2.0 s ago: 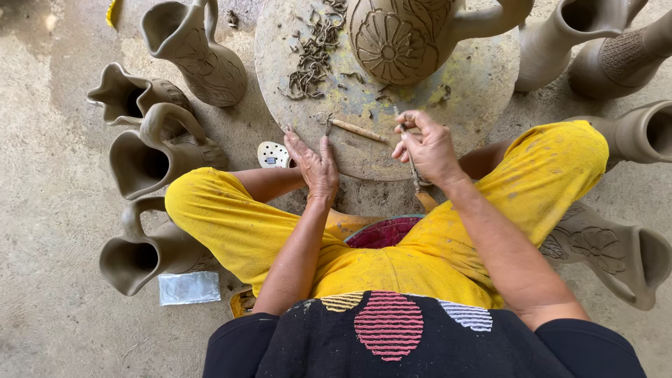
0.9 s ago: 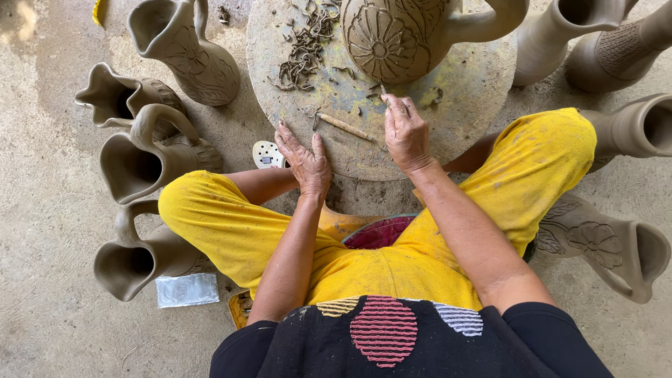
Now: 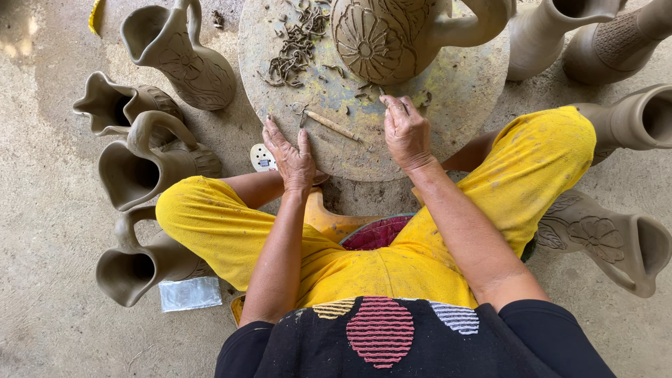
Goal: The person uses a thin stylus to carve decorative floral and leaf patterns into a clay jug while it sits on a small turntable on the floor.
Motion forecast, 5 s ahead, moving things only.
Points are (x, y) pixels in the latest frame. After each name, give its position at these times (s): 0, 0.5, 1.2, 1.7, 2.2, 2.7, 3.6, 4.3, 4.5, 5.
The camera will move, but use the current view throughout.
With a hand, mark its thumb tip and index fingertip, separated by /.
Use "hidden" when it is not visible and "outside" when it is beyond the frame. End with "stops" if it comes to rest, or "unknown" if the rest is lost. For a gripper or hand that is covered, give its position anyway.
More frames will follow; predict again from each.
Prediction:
thin carving stylus: (385, 101) (386, 101) (392, 100) (393, 101) (395, 103) (402, 103) (382, 96) (390, 100) (393, 101) (391, 128)
left hand: (304, 131)/(265, 117) (294, 121)/(251, 107) (297, 124)/(254, 122) (290, 119)/(248, 112) (285, 114)/(244, 104) (283, 112)/(243, 102) (289, 117)/(248, 112) (284, 115)/(245, 108) (284, 115)/(246, 107) (283, 116)/(244, 112)
right hand: (388, 107)/(384, 97) (389, 109)/(385, 97) (396, 111)/(391, 98) (399, 110)/(395, 97) (401, 112)/(397, 100) (407, 114)/(404, 102) (385, 107)/(385, 94) (394, 111)/(393, 99) (398, 113)/(396, 100) (394, 131)/(391, 125)

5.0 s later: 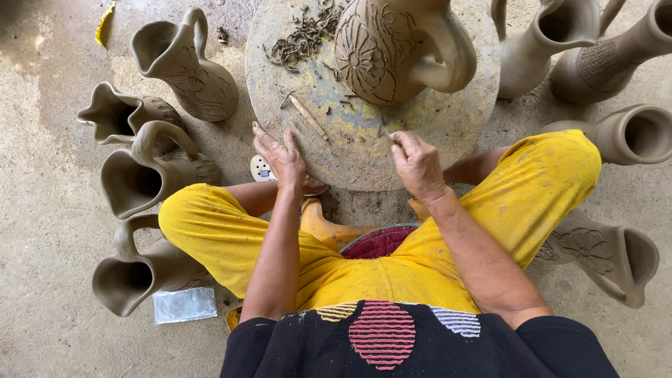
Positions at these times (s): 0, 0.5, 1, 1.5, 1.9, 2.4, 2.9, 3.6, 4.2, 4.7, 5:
thin carving stylus: (394, 142) (400, 171) (415, 150) (416, 140) (417, 135) (418, 132) (422, 126) (424, 122) (426, 122) (428, 131) (394, 179)
tall clay jug with carved flower: (386, 44) (394, 38) (393, 34) (393, 30) stops
left hand: (288, 128)/(250, 124) (345, 145)/(347, 140) (360, 153)/(345, 123) (321, 131)/(291, 106) (354, 149)/(343, 119) (364, 151)/(351, 124) (365, 152)/(351, 125) (366, 152)/(352, 125) (365, 152)/(352, 126) (362, 151)/(349, 123) (357, 155)/(359, 140)
right hand: (397, 144)/(394, 139) (388, 167)/(379, 155) (415, 123)/(414, 112) (420, 107)/(419, 101) (422, 102)/(419, 97) (419, 99)/(417, 91) (425, 94)/(424, 84) (425, 89)/(424, 78) (427, 91)/(427, 78) (428, 101)/(425, 87) (374, 165)/(365, 158)

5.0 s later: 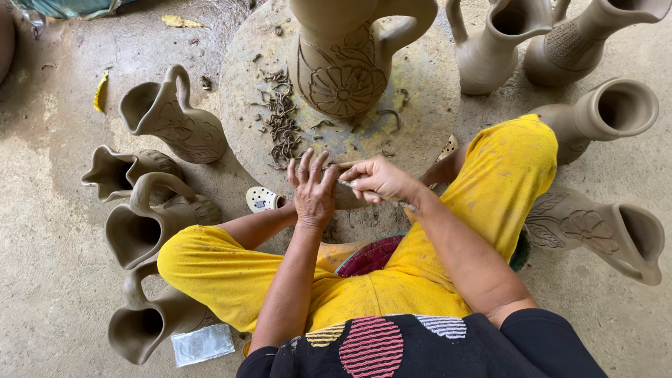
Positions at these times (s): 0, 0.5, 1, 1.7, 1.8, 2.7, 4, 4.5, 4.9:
thin carving stylus: (376, 192) (392, 135) (391, 136) (389, 138) (390, 139) (390, 143) (388, 142) (385, 143) (382, 143)
left hand: (337, 175)/(337, 160) (336, 171)/(323, 151) (336, 171)/(326, 152) (339, 172)/(329, 153) (339, 171)/(329, 153) (344, 172)/(334, 153) (353, 172)/(342, 154) stops
right hand: (354, 183)/(344, 177) (391, 112)/(385, 105) (387, 112)/(382, 105) (386, 115)/(381, 107) (386, 115)/(379, 108) (384, 117)/(379, 111) (383, 120)/(378, 115) (379, 119)/(373, 114) (376, 117)/(370, 112)

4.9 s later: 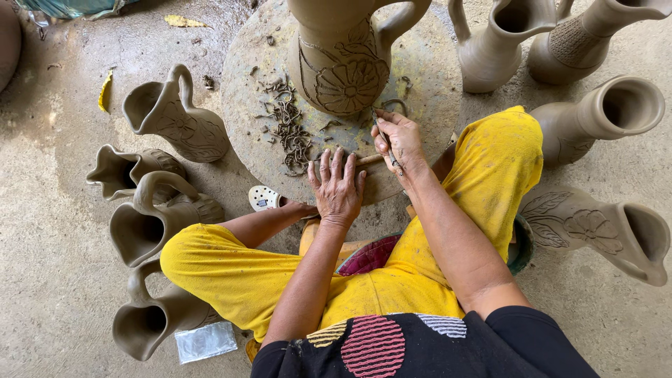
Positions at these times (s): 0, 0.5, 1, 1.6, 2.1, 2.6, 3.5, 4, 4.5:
thin carving stylus: (386, 144) (388, 193) (398, 153) (388, 148) (341, 97) (340, 85) (343, 86) (348, 84) (353, 87)
tall clay jug with carved flower: (337, 50) (348, 48) (350, 39) (344, 30) (346, 32) (337, 33) stops
left hand: (362, 171)/(351, 154) (336, 165)/(343, 153) (335, 169)/(313, 146) (360, 172)/(333, 149) (309, 159)/(283, 140) (337, 163)/(315, 142) (344, 165)/(319, 145) stops
right hand: (380, 118)/(375, 113) (364, 183)/(355, 178) (389, 140)/(382, 127) (377, 130)/(370, 116) (345, 103)/(339, 88) (347, 97)/(342, 82) (350, 98)/(345, 83) (353, 97)/(348, 82) (360, 101)/(356, 86)

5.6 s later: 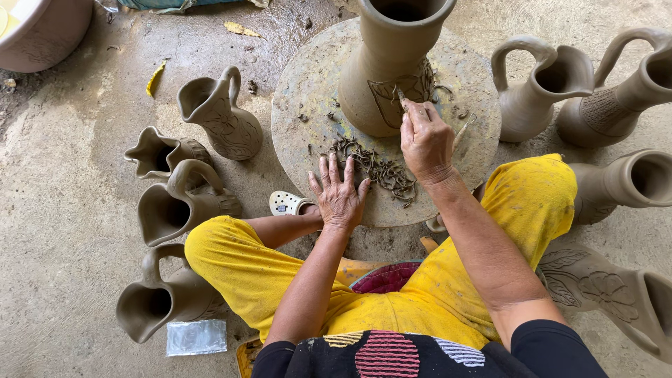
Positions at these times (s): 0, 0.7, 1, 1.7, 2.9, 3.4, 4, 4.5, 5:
thin carving stylus: (404, 102) (411, 99) (415, 106) (392, 124) (393, 121) (393, 126) (399, 130) stops
right hand: (408, 112)/(407, 99) (414, 112)/(414, 100) (419, 117)/(417, 106) (394, 133)/(393, 120) (397, 129)/(396, 120) (396, 134)/(395, 128) (403, 138)/(401, 130) (407, 137)/(405, 134) (401, 143)/(400, 134)

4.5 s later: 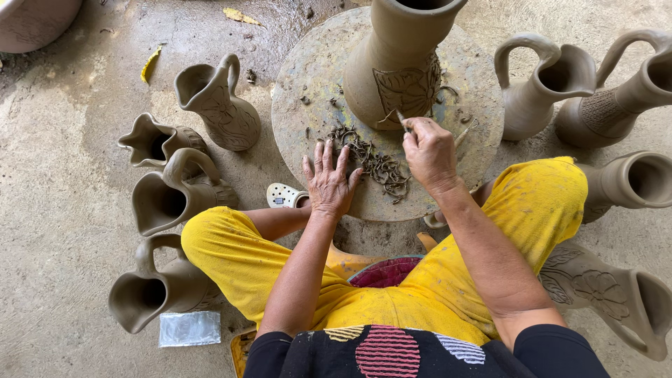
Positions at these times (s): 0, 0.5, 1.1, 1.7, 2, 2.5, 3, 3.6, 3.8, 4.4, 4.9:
thin carving stylus: (404, 124) (401, 127) (404, 136) (382, 185) (413, 137) (425, 106) (413, 103) (475, 122) (466, 133) (476, 123) (463, 127)
tall clay jug with carved flower: (400, 56) (400, 56) (405, 56) (417, 50) (412, 47) (406, 56) (411, 57) (410, 56) (414, 56) (411, 40) (416, 31)
left hand: (360, 169)/(344, 145) (358, 168)/(344, 144) (351, 163)/(328, 133) (362, 181)/(359, 174) (358, 176)/(339, 150) (334, 156)/(312, 139) (350, 165)/(323, 141) (361, 174)/(331, 151) (389, 154)/(334, 117) (426, 71)/outside (425, 66)/outside
right hand: (410, 130)/(408, 128) (405, 137)/(403, 127) (409, 144)/(405, 138) (385, 190)/(380, 184) (414, 141)/(411, 129) (426, 116)/(428, 103) (411, 115)/(406, 100) (459, 119)/(456, 118) (440, 121)/(444, 114) (466, 107)/(465, 89) (451, 93)/(447, 80)

